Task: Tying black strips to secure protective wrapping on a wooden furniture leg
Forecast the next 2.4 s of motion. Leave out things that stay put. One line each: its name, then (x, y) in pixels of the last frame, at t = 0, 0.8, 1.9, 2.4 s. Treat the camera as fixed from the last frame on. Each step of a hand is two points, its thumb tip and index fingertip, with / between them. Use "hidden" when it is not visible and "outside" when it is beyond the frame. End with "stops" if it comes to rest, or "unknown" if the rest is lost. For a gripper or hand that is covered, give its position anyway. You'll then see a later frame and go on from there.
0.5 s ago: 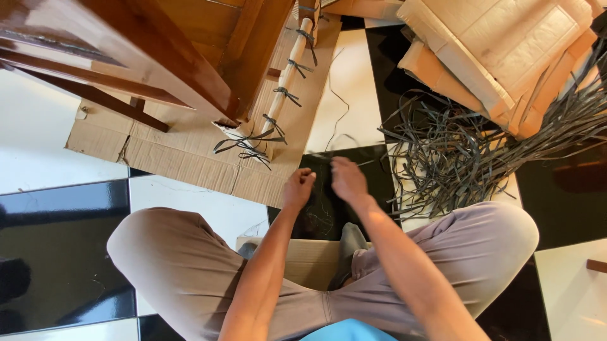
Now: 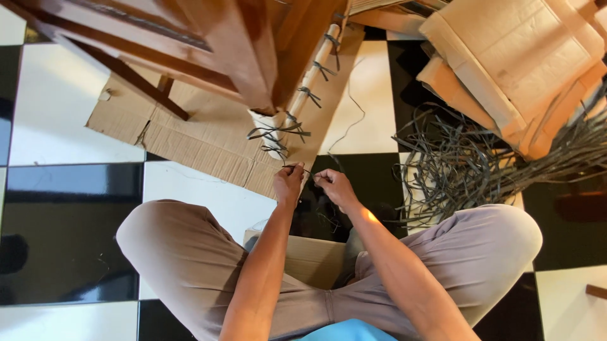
black tying strip: (309, 172) (293, 157) (290, 167) (294, 179)
left hand: (300, 165)/(301, 173) (269, 165)/(272, 144) (271, 171)/(270, 173) (287, 171)/(285, 174)
right hand: (315, 179)/(314, 178) (306, 154)/(305, 157) (308, 168)/(307, 169) (297, 186)/(293, 195)

